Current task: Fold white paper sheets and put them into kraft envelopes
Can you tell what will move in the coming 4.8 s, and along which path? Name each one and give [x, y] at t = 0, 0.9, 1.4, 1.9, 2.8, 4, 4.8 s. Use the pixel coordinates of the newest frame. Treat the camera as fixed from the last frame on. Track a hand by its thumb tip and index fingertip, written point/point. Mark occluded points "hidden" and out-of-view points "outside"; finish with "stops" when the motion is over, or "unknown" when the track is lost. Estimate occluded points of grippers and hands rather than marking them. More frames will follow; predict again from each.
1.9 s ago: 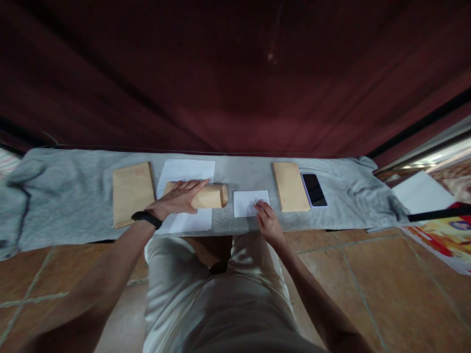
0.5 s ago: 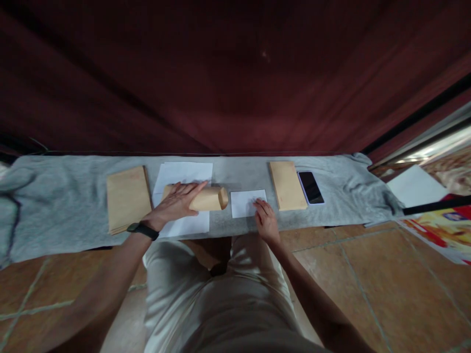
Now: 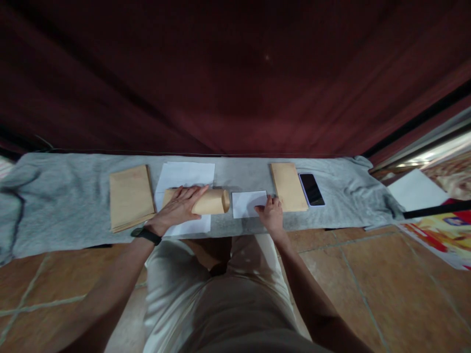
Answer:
folded white paper: [249, 204] [253, 206] [252, 205] [253, 204] [253, 204] [261, 216] [251, 213]
left hand: [200, 214]/[207, 187] [204, 220]/[209, 189] [238, 239]/[245, 218] [254, 239]/[251, 217] [251, 235]/[247, 217] [247, 215]/[248, 217] [227, 211]/[225, 204]
right hand: [258, 205]/[267, 196] [268, 207]/[267, 207] [264, 212]/[266, 198] [255, 213]/[255, 201] [260, 210]/[264, 199] [277, 219]/[274, 215] [265, 214]/[261, 212]

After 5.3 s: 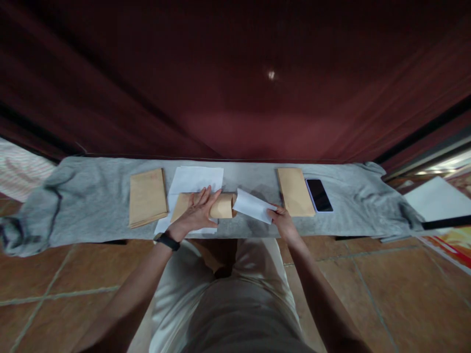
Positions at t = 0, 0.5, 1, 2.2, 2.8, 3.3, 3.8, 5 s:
folded white paper: [254, 207] [253, 209] [252, 212] [253, 218] hidden hidden hidden hidden
kraft envelope: [204, 206] [203, 206] [204, 205] [222, 214] [232, 214] [240, 213] [238, 213] [239, 209]
left hand: [216, 223]/[219, 193] [214, 224]/[220, 193] [213, 219]/[221, 190] [227, 226]/[235, 199] [242, 229]/[255, 206] [217, 202]/[215, 199] stops

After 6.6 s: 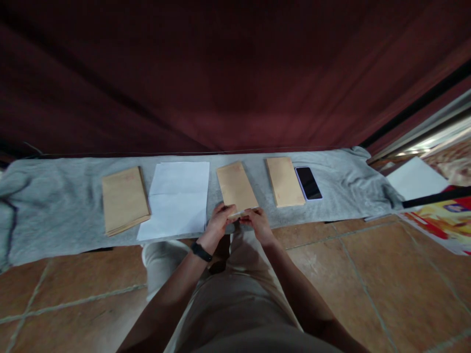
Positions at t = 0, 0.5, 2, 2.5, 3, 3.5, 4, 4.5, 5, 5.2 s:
left hand: [238, 206]/[235, 204] [233, 204]/[229, 198] [222, 215]/[229, 206] [227, 214]/[229, 206] [236, 196]/[234, 184] [224, 191]/[222, 183] [226, 192]/[225, 189] [229, 194]/[229, 193] [229, 197]/[228, 192] [228, 200]/[226, 190]
right hand: [245, 209]/[246, 212] [256, 210]/[257, 204] [247, 209]/[242, 202] [243, 208]/[238, 202] [239, 210]/[235, 201] [244, 202]/[247, 190] [249, 198]/[250, 188] [247, 201]/[244, 198] [248, 205]/[248, 191] [240, 210]/[239, 197]

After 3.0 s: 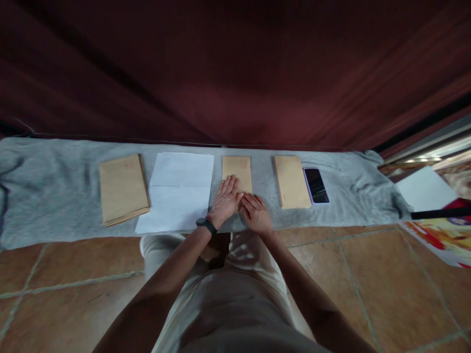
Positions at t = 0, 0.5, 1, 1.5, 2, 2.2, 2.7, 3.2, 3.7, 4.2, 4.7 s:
left hand: [241, 194]/[239, 180] [229, 188]/[226, 178] [232, 189]/[230, 186] [234, 192]/[234, 190] [234, 194]/[232, 189] [232, 198]/[231, 186] [231, 214]/[241, 205] [234, 217]/[243, 207] [237, 216]/[243, 207] [239, 216]/[243, 209] [239, 218]/[243, 214]
right hand: [243, 209]/[239, 199] [249, 201]/[252, 188] [255, 198]/[256, 186] [252, 201]/[249, 197] [252, 204]/[254, 189] [244, 209]/[244, 195] [245, 210]/[241, 199] [246, 213]/[240, 201] [249, 214]/[242, 203] [250, 215]/[241, 207] [251, 216]/[244, 207]

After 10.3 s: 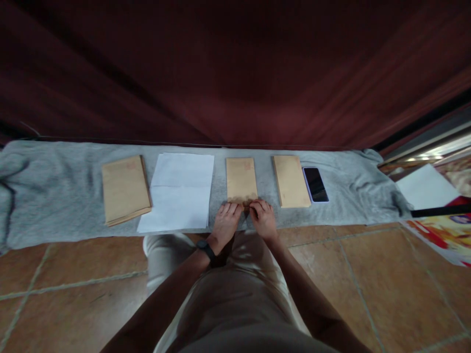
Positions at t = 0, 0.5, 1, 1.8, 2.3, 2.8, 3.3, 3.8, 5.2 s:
left hand: [238, 215]/[242, 209] [241, 224]/[247, 214] [247, 228]/[248, 214] [238, 214]/[241, 207] [237, 210]/[239, 210] [236, 209]/[238, 210] [236, 208]/[235, 211] [236, 208]/[235, 212] [236, 225]/[244, 212]
right hand: [251, 209]/[248, 207] [252, 209]/[248, 207] [251, 209]/[248, 207] [251, 210]/[250, 209] [252, 209]/[251, 209] [254, 209]/[252, 207] [255, 208]/[253, 207] [256, 208]/[254, 206] [243, 225]/[240, 211]

